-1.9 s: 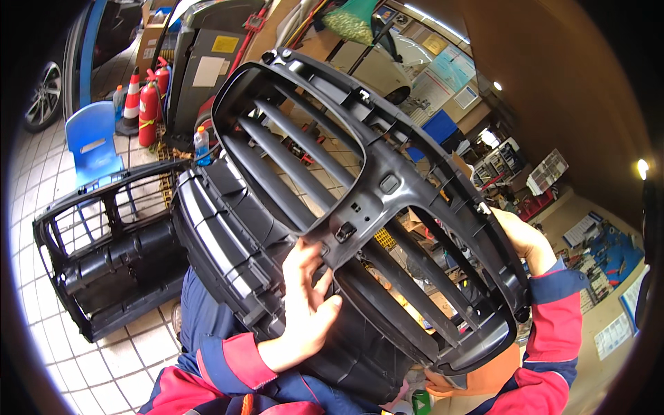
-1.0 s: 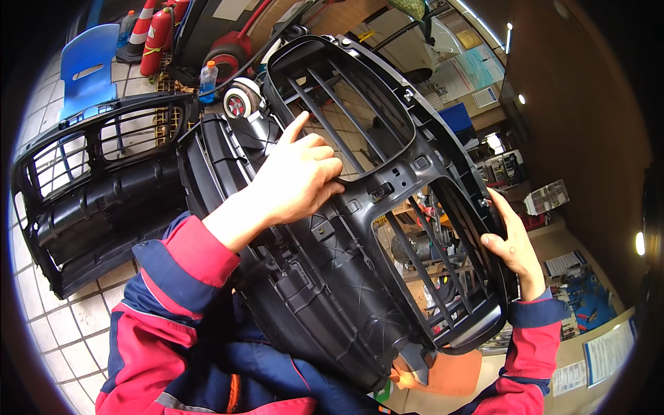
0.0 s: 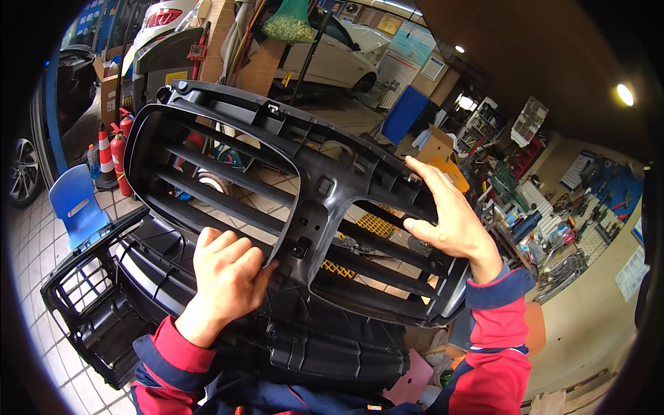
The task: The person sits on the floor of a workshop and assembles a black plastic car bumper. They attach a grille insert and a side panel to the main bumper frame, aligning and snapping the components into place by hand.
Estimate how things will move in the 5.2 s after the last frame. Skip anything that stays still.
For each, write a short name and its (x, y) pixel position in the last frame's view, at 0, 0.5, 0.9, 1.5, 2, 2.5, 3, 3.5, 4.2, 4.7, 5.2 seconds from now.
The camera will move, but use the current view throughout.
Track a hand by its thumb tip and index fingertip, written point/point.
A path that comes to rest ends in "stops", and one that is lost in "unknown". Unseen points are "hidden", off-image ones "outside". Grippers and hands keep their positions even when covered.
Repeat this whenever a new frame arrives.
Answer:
black grille shutter assembly with wide slats: (290, 259) (277, 270) (244, 292) (260, 277) (269, 259) (243, 243) (234, 240) (248, 246) (288, 272) stops
left hand: (269, 267)/(250, 272) (255, 298)/(243, 294) (229, 345)/(222, 324) (262, 280)/(241, 281) (273, 244)/(269, 239) (278, 279)/(271, 272) (268, 275)/(261, 271) (266, 275)/(254, 266) (284, 242)/(294, 225) (286, 245)/(301, 230) (288, 246)/(301, 230)
right hand: (407, 225)/(409, 159) (374, 269)/(359, 223) (344, 331)/(281, 277) (329, 255)/(309, 215) (311, 242)/(313, 217) (322, 258)/(322, 242) (311, 250)/(310, 239) (331, 245)/(351, 233) (305, 281)/(315, 273) (301, 287)/(313, 274) (301, 286)/(314, 279)

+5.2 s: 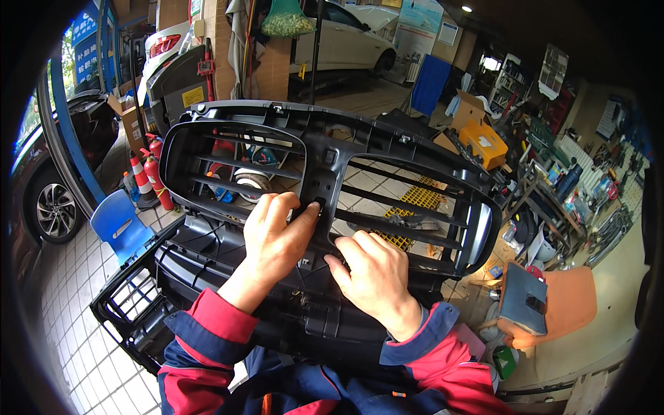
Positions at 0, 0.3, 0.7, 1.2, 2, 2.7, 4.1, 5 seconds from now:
black grille shutter assembly with wide slats: (314, 247) (308, 244) (291, 237) (281, 226) (311, 204) (326, 215) (341, 223) (312, 227)
black grille air duct frame with thin bars: (135, 309) (135, 309) (135, 309) (139, 286) (116, 292) (117, 370) (133, 271) (125, 266)
left hand: (311, 220)/(318, 201) (277, 262)/(270, 253) (181, 319)/(183, 321) (154, 243)/(160, 249) (108, 290)/(109, 287) (112, 369)/(108, 365) (108, 258)/(100, 257) (167, 311)/(154, 301)
right hand: (329, 259)/(340, 249) (350, 251)/(360, 243) (371, 224)/(386, 222) (360, 231)/(383, 231) (410, 233)/(436, 246) (401, 227)/(419, 231) (399, 224)/(417, 229) (371, 216)/(386, 213)

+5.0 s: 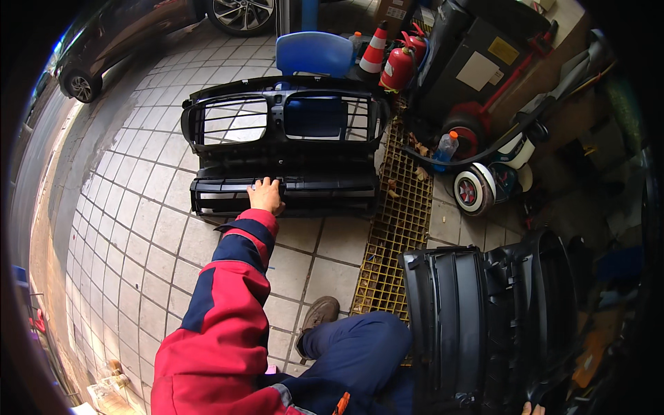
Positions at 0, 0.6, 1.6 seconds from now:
black grille shutter assembly with wide slats: (496, 332) (481, 316) (474, 312)
left hand: (280, 206)/(276, 182) (272, 125)/(273, 117) (275, 132)/(272, 124)
right hand: (527, 400)/(531, 404) (528, 384)/(532, 389) (527, 376)/(535, 375)

